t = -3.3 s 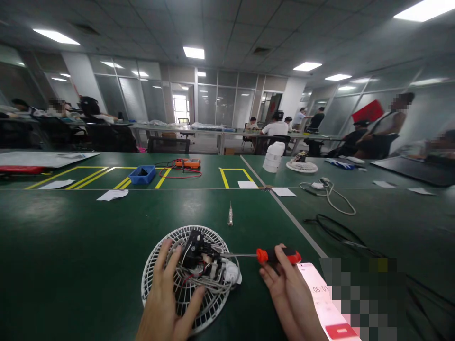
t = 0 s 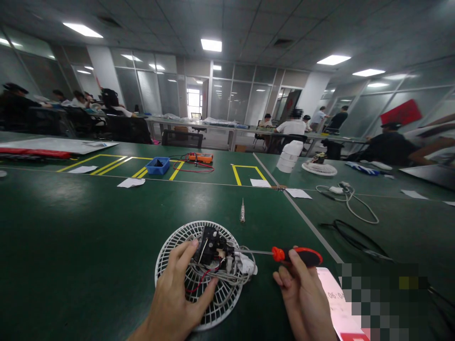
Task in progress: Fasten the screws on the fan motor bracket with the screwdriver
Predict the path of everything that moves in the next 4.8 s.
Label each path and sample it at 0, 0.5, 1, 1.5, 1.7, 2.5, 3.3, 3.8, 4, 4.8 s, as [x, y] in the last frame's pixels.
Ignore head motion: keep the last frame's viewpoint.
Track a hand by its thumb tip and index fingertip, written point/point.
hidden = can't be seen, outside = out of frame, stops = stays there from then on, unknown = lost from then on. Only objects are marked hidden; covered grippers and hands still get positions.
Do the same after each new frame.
right hand: [287, 248]/[296, 260] [285, 247]/[287, 254] [285, 257]/[292, 252] [285, 256]/[292, 260] [293, 250]/[293, 252] [286, 246]/[286, 246] [290, 249]/[294, 249] [290, 252]/[295, 245] stops

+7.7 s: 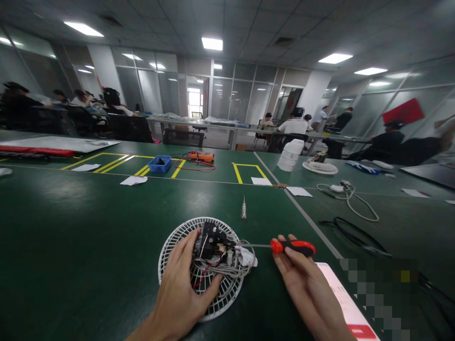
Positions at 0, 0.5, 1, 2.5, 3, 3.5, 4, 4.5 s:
right hand: [284, 245]/[291, 235] [286, 244]/[290, 236] [291, 239]/[291, 234] [286, 239]/[288, 236] [288, 240]/[290, 236] [289, 241]/[291, 237] [289, 247]/[292, 238] [298, 238]/[292, 237]

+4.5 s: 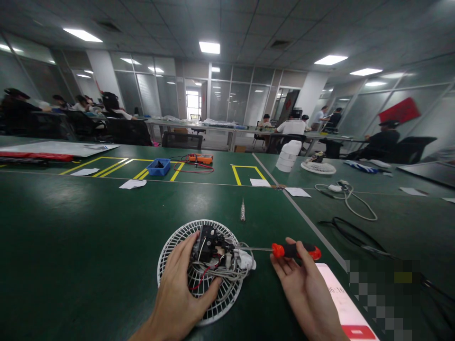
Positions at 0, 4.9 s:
white fan grille with motor assembly: [202, 269] [46, 272]
red and black screwdriver: [282, 251] [273, 264]
left hand: [212, 272]/[196, 234] [145, 264]/[142, 256]
right hand: [296, 240]/[290, 239] [269, 264]/[268, 235]

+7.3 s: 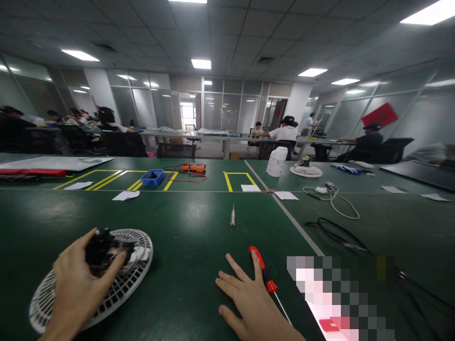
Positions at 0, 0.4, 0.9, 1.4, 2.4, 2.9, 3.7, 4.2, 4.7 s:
white fan grille with motor assembly: [97, 277] [171, 256] [198, 258] [203, 261] stops
red and black screwdriver: [269, 282] [269, 282] [269, 282] [269, 282] [269, 282] [262, 280] [255, 261] stops
left hand: [127, 249]/[104, 228] [183, 249]/[174, 218] [212, 275]/[207, 232] [204, 303]/[219, 298] [189, 284]/[197, 287] [185, 291]/[193, 289] [190, 286]/[194, 291] stops
right hand: [219, 308]/[208, 280] [219, 315]/[208, 290] [225, 315]/[215, 303] [219, 329]/[211, 314] [257, 261]/[260, 245] [253, 261]/[256, 240] [264, 245]/[265, 248] stops

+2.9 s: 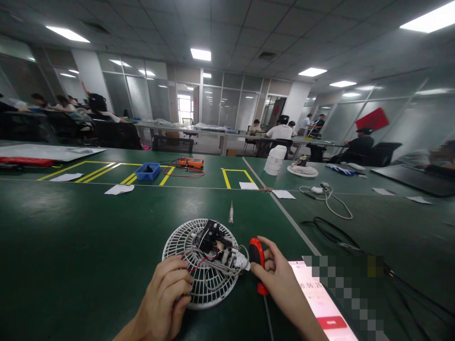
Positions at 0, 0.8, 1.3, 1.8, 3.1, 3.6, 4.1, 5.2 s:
red and black screwdriver: [261, 279] [255, 261] [256, 262] [256, 264] [255, 263] [254, 260] [262, 253] [272, 251]
small screw: hidden hidden hidden hidden [196, 293] [193, 280] [209, 262] hidden
left hand: [183, 292]/[191, 289] [188, 286]/[193, 291] [190, 286]/[193, 293] [190, 288]/[193, 294] [190, 287]/[193, 291] [188, 276]/[190, 280] [201, 265]/[205, 263] [207, 268]/[187, 231]
right hand: [252, 260]/[255, 238] [265, 244]/[265, 247] [266, 246]/[265, 244] [265, 247]/[266, 245] [263, 250]/[268, 245] [265, 255]/[265, 240] [271, 249]/[271, 240] [279, 246]/[284, 245]

